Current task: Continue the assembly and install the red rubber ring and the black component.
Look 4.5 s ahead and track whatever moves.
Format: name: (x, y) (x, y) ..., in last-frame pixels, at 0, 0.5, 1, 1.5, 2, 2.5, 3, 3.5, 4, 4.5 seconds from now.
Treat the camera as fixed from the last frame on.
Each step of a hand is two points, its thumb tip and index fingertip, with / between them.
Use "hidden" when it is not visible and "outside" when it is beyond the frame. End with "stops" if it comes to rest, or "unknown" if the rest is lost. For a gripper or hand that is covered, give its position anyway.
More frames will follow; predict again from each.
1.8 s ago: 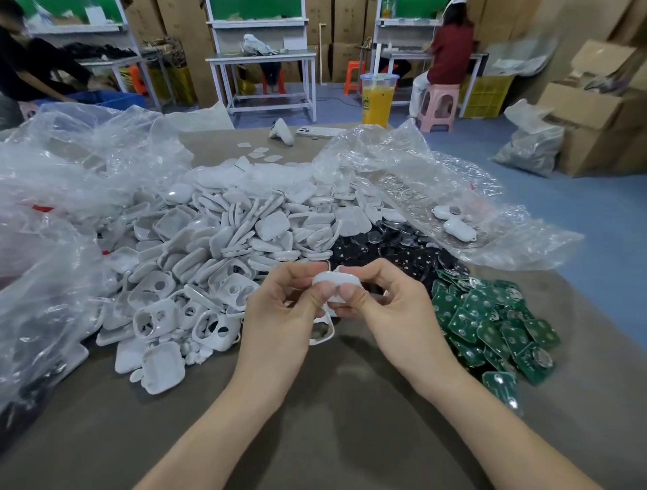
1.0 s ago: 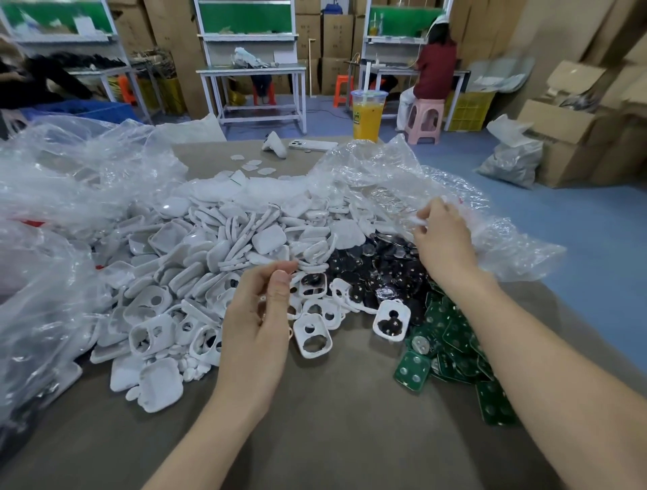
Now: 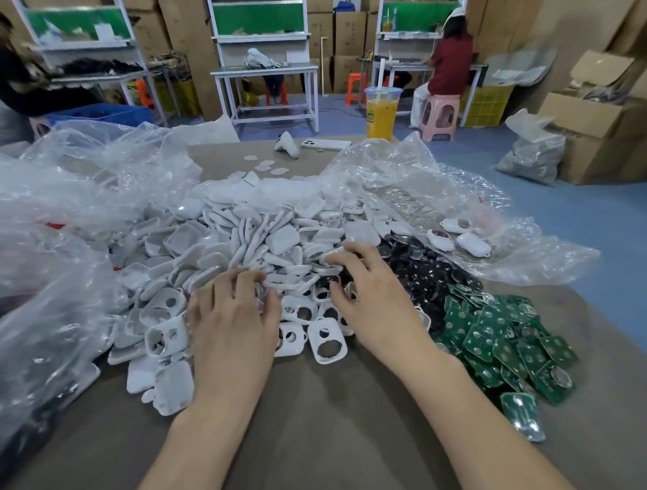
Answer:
white shell with two holes: hidden (324, 271) (318, 276) (324, 280) (325, 277) (357, 393) stops
left hand: (267, 294)/(258, 282) (275, 294)/(270, 289) (310, 294)/(303, 289) (327, 306)/(319, 298) (324, 303)/(304, 266) (359, 424)/(349, 376) (335, 340)/(328, 328) (304, 315)/(302, 294) (310, 305)/(305, 282) (194, 269)/(170, 252)
right hand: (332, 284)/(325, 261) (334, 279)/(325, 266) (334, 256)/(323, 243) (334, 269)/(317, 254) (351, 243)/(326, 245) (438, 213)/(384, 224) (391, 256)/(387, 239) (370, 276)/(358, 268) (372, 269)/(359, 264) (366, 267)/(354, 263)

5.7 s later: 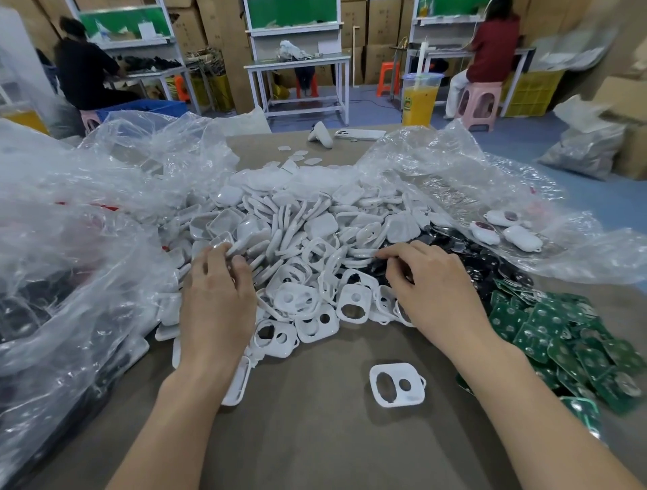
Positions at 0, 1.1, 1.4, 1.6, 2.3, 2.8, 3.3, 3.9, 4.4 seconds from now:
white shell with two holes: (397, 385) (397, 385) (397, 385) (397, 385) (397, 385) (395, 374) (367, 272) (364, 280) (368, 275)
red rubber ring: hidden hidden hidden hidden (152, 200) (342, 261) (322, 259) (343, 272) (347, 270)
left hand: (235, 259)/(228, 249) (151, 207)/(157, 207) (88, 204)/(81, 200) (98, 202)/(79, 196) (133, 191)/(135, 192) (343, 265)/(348, 256) (319, 254)/(326, 257) (335, 265)/(341, 283) (339, 264)/(337, 280)
right hand: (395, 258)/(378, 257) (316, 287)/(311, 301) (324, 268)/(316, 282) (326, 273)/(318, 284) (366, 274)/(352, 292) (378, 408)/(368, 358) (345, 280)/(350, 250) (363, 276)/(346, 252) (365, 270)/(353, 248)

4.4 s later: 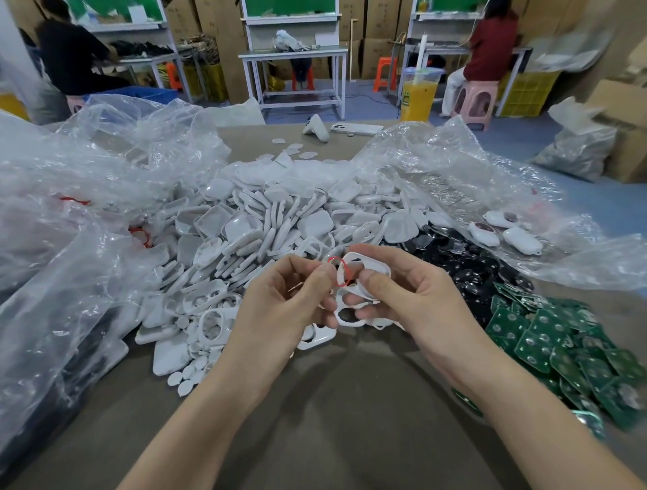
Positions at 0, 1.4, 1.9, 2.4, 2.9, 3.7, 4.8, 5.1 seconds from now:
white shell with two holes: (364, 277) (386, 290) (381, 303) (387, 291) (397, 285) (393, 304) (354, 272) (352, 274)
red rubber ring: (343, 272) (341, 282) (347, 283) (339, 275) (347, 269) (356, 276) (348, 270) (349, 270)
left hand: (334, 265)/(332, 283) (347, 275)/(354, 269) (349, 274)/(354, 272) (334, 273)/(334, 281) (343, 273)/(339, 267) (342, 273)/(338, 289) (340, 269)/(330, 286) (336, 273)/(332, 285)
right hand: (361, 272)/(349, 248) (352, 291)/(329, 284) (352, 287)/(333, 299) (346, 287)/(346, 280) (356, 275)/(359, 275) (393, 241)/(370, 304) (353, 278)/(338, 253) (352, 277)/(335, 262)

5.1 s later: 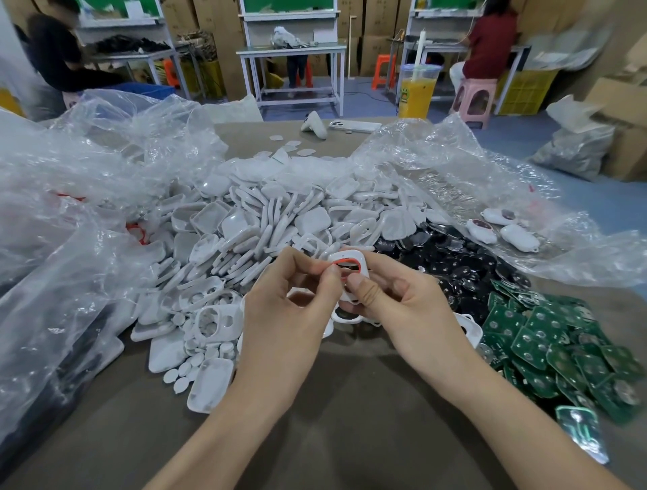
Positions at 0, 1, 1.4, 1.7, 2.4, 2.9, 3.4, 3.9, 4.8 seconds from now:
left hand: (333, 270)/(329, 281) (341, 270)/(334, 277) (339, 271)/(347, 273) (338, 276)/(343, 274) (346, 270)/(340, 283) (350, 268)/(342, 293) (348, 269)/(343, 295) (341, 263)/(354, 269) (347, 264)/(356, 275)
right hand: (349, 274)/(332, 259) (350, 279)/(334, 258) (351, 278)/(335, 257) (351, 280)/(335, 261) (355, 277)/(335, 257) (357, 277)/(333, 263) (356, 275)/(334, 263) (356, 266)/(346, 237) (363, 258)/(343, 248)

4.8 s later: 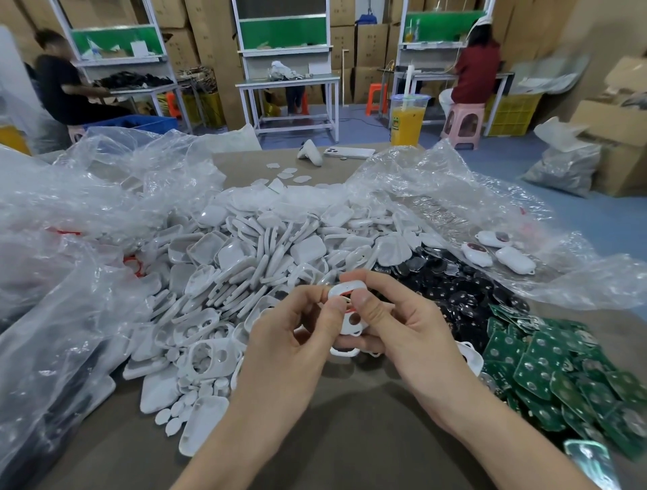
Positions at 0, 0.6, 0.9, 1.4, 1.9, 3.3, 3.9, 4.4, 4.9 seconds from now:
white shell with two holes: (348, 306) (344, 308) (342, 307) (346, 310) (354, 314) (384, 316) (482, 267) (394, 277) (371, 289)
red rubber ring: (348, 299) (344, 296) (341, 296) (343, 303) (347, 309) (377, 314) (480, 261) (392, 264) (371, 276)
left hand: (342, 296)/(351, 307) (342, 300)/(345, 313) (337, 300)/(336, 317) (337, 305)/(334, 302) (339, 311)/(336, 310) (353, 299)/(364, 303) (432, 303)/(428, 291) (370, 282)/(366, 274) (339, 263)/(364, 267)
right hand: (357, 289)/(338, 278) (354, 295)/(334, 282) (354, 295)/(334, 282) (343, 304)/(324, 282) (344, 313)/(324, 291) (399, 260)/(364, 321) (495, 252)/(467, 256) (400, 267)/(380, 266) (380, 267)/(347, 275)

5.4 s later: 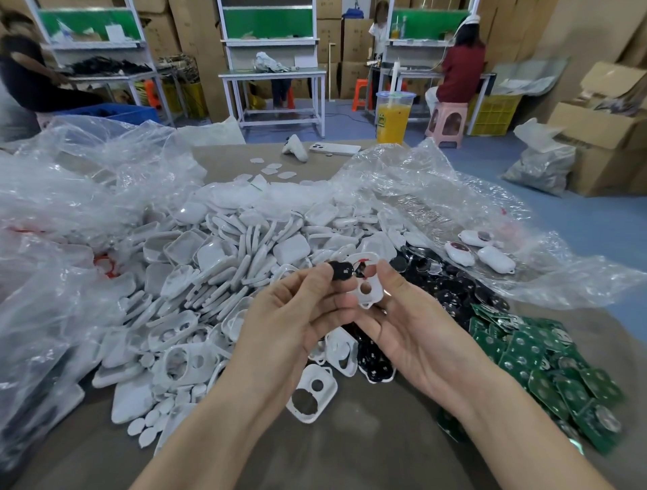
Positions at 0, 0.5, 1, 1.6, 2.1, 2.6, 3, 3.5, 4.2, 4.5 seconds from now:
white shell with two holes: (365, 280) (360, 281) (345, 288) (345, 290) (345, 290) (350, 291) (350, 291) (355, 289) (372, 286) (411, 270)
red rubber ring: (363, 268) (359, 269) hidden hidden hidden hidden hidden (354, 282) hidden hidden
black oval component: (341, 271) (342, 275) (343, 280) (344, 280) (345, 281) (349, 281) (349, 283) (354, 282) (393, 267) (407, 261)
left hand: (328, 266)/(351, 275) (349, 270)/(339, 271) (338, 277)/(343, 274) (340, 278)/(342, 275) (344, 278)/(345, 272) (332, 274)/(347, 266) (341, 285)/(344, 279) (341, 292)/(329, 293) (350, 287)/(345, 294) (356, 298)/(366, 285)
right hand: (377, 260)/(354, 264) (373, 261)/(337, 267) (357, 282)/(340, 275) (359, 278)/(339, 273) (350, 289)/(344, 281) (354, 288)/(351, 277) (352, 288)/(361, 279) (367, 293)/(374, 299) (363, 279)/(366, 268) (407, 252)/(404, 240)

